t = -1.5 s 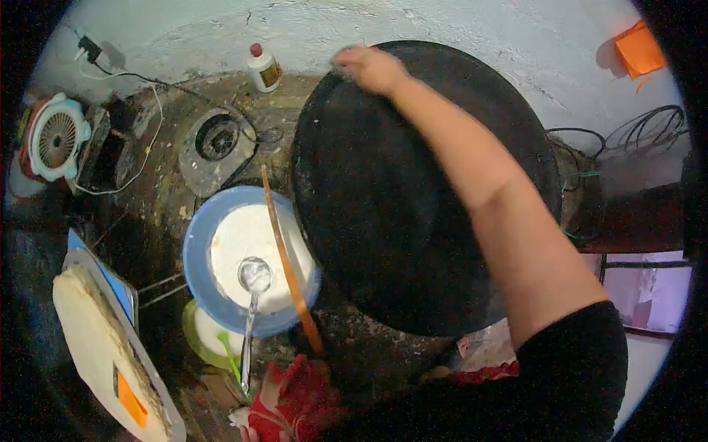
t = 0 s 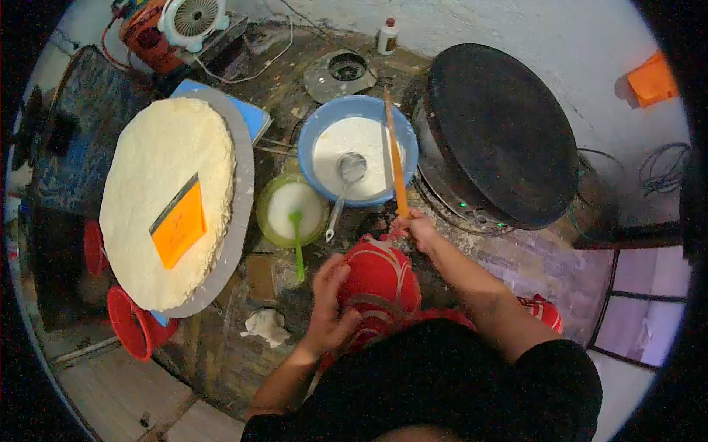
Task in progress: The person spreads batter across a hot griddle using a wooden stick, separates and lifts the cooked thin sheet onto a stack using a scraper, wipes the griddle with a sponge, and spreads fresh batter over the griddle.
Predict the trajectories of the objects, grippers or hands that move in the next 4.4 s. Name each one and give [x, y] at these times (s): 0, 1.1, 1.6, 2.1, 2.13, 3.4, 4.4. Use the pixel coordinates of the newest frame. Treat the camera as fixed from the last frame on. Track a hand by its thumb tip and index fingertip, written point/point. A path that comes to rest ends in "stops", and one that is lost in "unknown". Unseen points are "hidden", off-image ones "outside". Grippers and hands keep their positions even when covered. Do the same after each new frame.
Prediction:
long wooden spreading stick: [395, 155] [333, 209] [330, 207] [341, 200] [346, 193] [385, 159] [385, 159]
green silicone spatula: [298, 241] [292, 225] [288, 226] [287, 222] [287, 222] [293, 241] [293, 241]
yellowish sponge block: [261, 276] [261, 276] [261, 276] [261, 276] [261, 276] [365, 208] [507, 147]
left hand: [370, 312]/[349, 265] [303, 253]/[306, 257] [302, 254]/[301, 253] [298, 251]/[296, 252] [295, 251]/[290, 252] [416, 290]/[356, 211] [409, 214]/[424, 185]
right hand: [398, 219]/[398, 216] [367, 209]/[367, 201] [372, 211]/[358, 209] [396, 206]/[387, 200] [402, 204]/[394, 198] [413, 279]/[425, 206] [524, 165]/[524, 143]

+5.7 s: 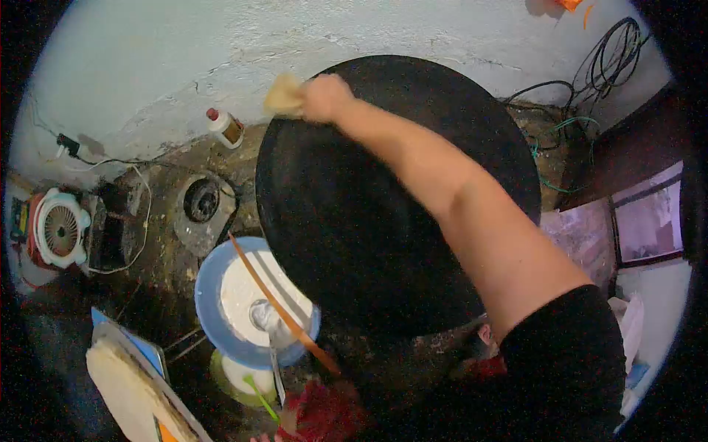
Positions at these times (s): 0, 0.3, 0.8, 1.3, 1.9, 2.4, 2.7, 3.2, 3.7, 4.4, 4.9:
long wooden spreading stick: [279, 308] [279, 308] [279, 308] [279, 308] [279, 308] [280, 318] [281, 323] [280, 374] [261, 396] [278, 394] [317, 379]
green silicone spatula: [261, 397] [261, 397] [261, 397] [261, 397] [261, 397] [261, 397] [258, 396] [255, 393] [248, 398] [236, 400] [208, 391]
yellowish sponge block: [288, 97] [325, 345] outside [254, 440] [252, 423] stops
left hand: outside/[283, 440] outside outside outside [271, 419]/[250, 424] [275, 425]/[250, 425] [280, 416]/[255, 414] [284, 409]/[260, 405] [268, 409]/[270, 408] [264, 409]/[261, 406] [236, 385]/[228, 374]
right hand: [302, 129]/[299, 121] [367, 334]/[338, 334] outside outside/[307, 434] [346, 363]/[353, 345] [316, 366]/[324, 347] [335, 372]/[335, 369] [344, 394]/[340, 379] [289, 401]/[288, 394] [349, 413]/[346, 403] [420, 403]/[418, 400]

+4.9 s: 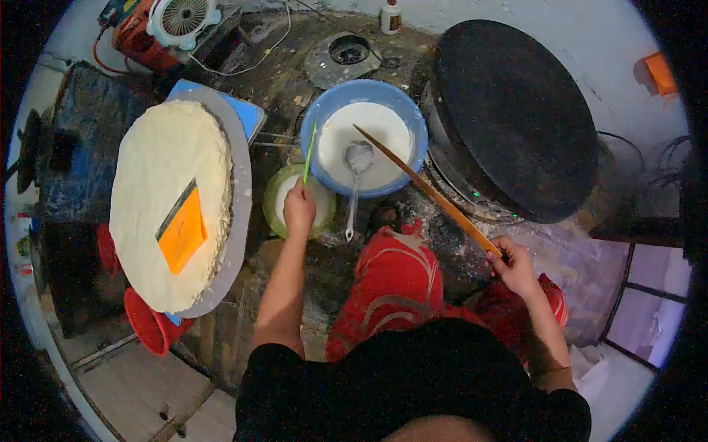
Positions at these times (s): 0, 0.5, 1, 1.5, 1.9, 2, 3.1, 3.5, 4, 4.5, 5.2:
long wooden spreading stick: [427, 188] [438, 175] [445, 177] [447, 177] [463, 169] [463, 170] [467, 175] [475, 171] [477, 150] [524, 150] [522, 113]
green silicone spatula: [309, 158] [349, 141] [323, 202] [385, 201] stops
metal ladle: [355, 185] [355, 185] [355, 185] [356, 184] [359, 151] [360, 159] [346, 162] [379, 172] [351, 164] [372, 82] [458, 85]
left hand: [308, 191]/[304, 179] [325, 171]/[324, 169] [308, 226]/[311, 223] [348, 198]/[356, 203] [362, 183]/[364, 188] [360, 185]/[358, 185] [338, 188]/[336, 188] [380, 183]/[383, 190] [345, 194]/[359, 197] [376, 120]/[394, 124] [476, 106]/[480, 104]
right hand: [492, 253]/[491, 249] [495, 249]/[494, 243] [502, 256]/[501, 246] [503, 255]/[501, 246] [511, 255]/[511, 243] [511, 256]/[511, 244] [510, 257]/[510, 245] [515, 253]/[515, 241] [521, 249]/[518, 239] [556, 253]/[559, 240] [554, 175]/[555, 154]

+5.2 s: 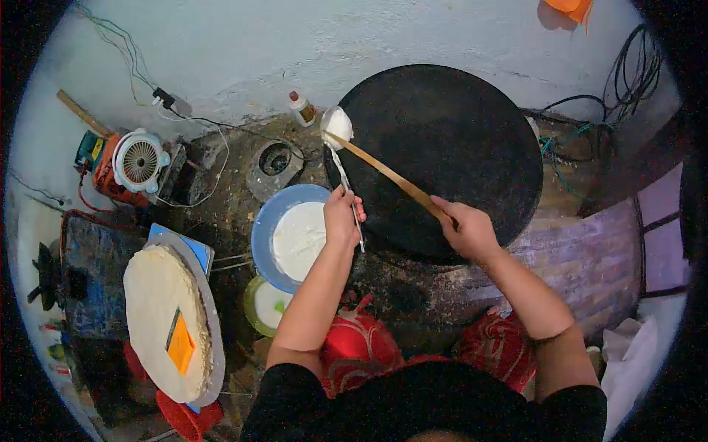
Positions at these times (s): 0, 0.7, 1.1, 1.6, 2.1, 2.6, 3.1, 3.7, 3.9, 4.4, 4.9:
long wooden spreading stick: [394, 177] [412, 169] [394, 171] [388, 141] [390, 138] [403, 121] [389, 125] [420, 117] [446, 98] [444, 113] [466, 110]
metal ladle: [342, 172] [340, 160] [319, 102] [284, 184] [295, 269] stops
left hand: [351, 191]/[355, 188] [347, 179]/[351, 179] [313, 120]/[337, 107] [280, 214]/[296, 196] [295, 289]/[302, 276] stops
right hand: [451, 221]/[442, 199] [463, 214]/[456, 191] [444, 205]/[428, 185] [428, 190]/[421, 164] [437, 179]/[429, 157] [429, 160]/[425, 143] [429, 157]/[421, 135] [440, 154]/[438, 134] [460, 140]/[462, 125] [456, 155]/[461, 136] [475, 162]/[480, 138]

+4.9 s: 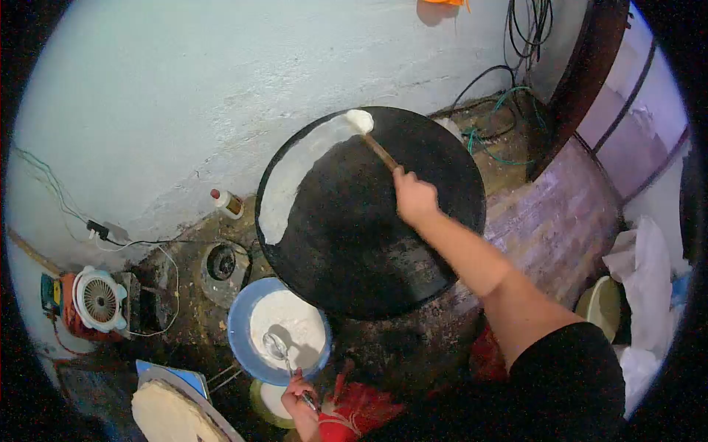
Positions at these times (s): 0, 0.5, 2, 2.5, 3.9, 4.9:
long wooden spreading stick: [379, 151] [406, 140] [415, 161] [382, 185] [359, 252] [277, 282]
metal ladle: [287, 364] [286, 368] [280, 386] [278, 386] [277, 397] [271, 408]
left hand: [298, 382]/[300, 372] [297, 386]/[299, 376] [292, 406]/[298, 393] [286, 406]/[298, 394] [286, 412]/[296, 401] [281, 422]/[292, 413]
right hand: [408, 198]/[404, 172] [430, 179]/[431, 164] [438, 187]/[431, 177] [426, 198]/[421, 190] [412, 261]/[404, 250] [312, 323]/[303, 296]

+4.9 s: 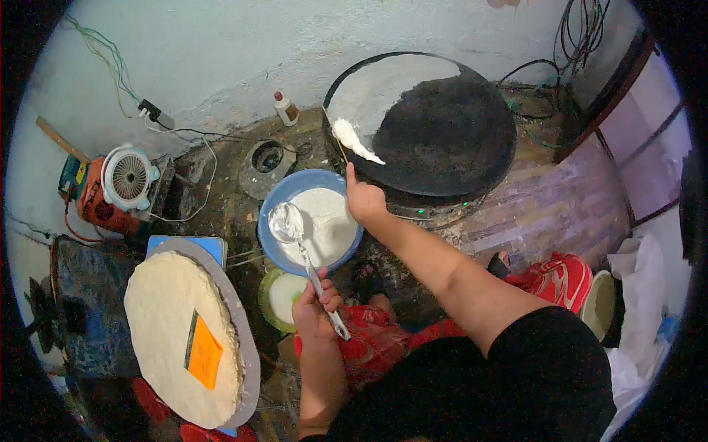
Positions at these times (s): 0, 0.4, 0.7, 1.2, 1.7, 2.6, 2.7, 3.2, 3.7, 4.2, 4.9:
long wooden spreading stick: [341, 148] [351, 161] [355, 173] [372, 176] [411, 195] [435, 196] [450, 187] [489, 180] [512, 155] [515, 140] [521, 119]
metal ladle: [304, 260] [299, 261] [298, 263] [300, 265] [303, 269] [312, 263] [314, 262] [319, 261] [336, 246] [351, 231] [361, 216]
left hand: [308, 280]/[323, 270] [302, 283]/[317, 272] [301, 284]/[316, 272] [301, 287]/[316, 277] [304, 284]/[321, 275] [311, 279]/[328, 270] [313, 278]/[330, 269] [317, 274]/[334, 267] [333, 263]/[350, 256] [348, 250]/[363, 243] [361, 234]/[373, 227]
right hand: [361, 194]/[359, 166] [361, 205]/[363, 174] [367, 226]/[373, 193] [378, 224]/[386, 191] [410, 245]/[422, 209] [457, 249]/[459, 215] [465, 239]/[466, 207] [502, 224]/[499, 206] [525, 196]/[521, 177] [531, 178]/[527, 157] [537, 143]/[529, 128]

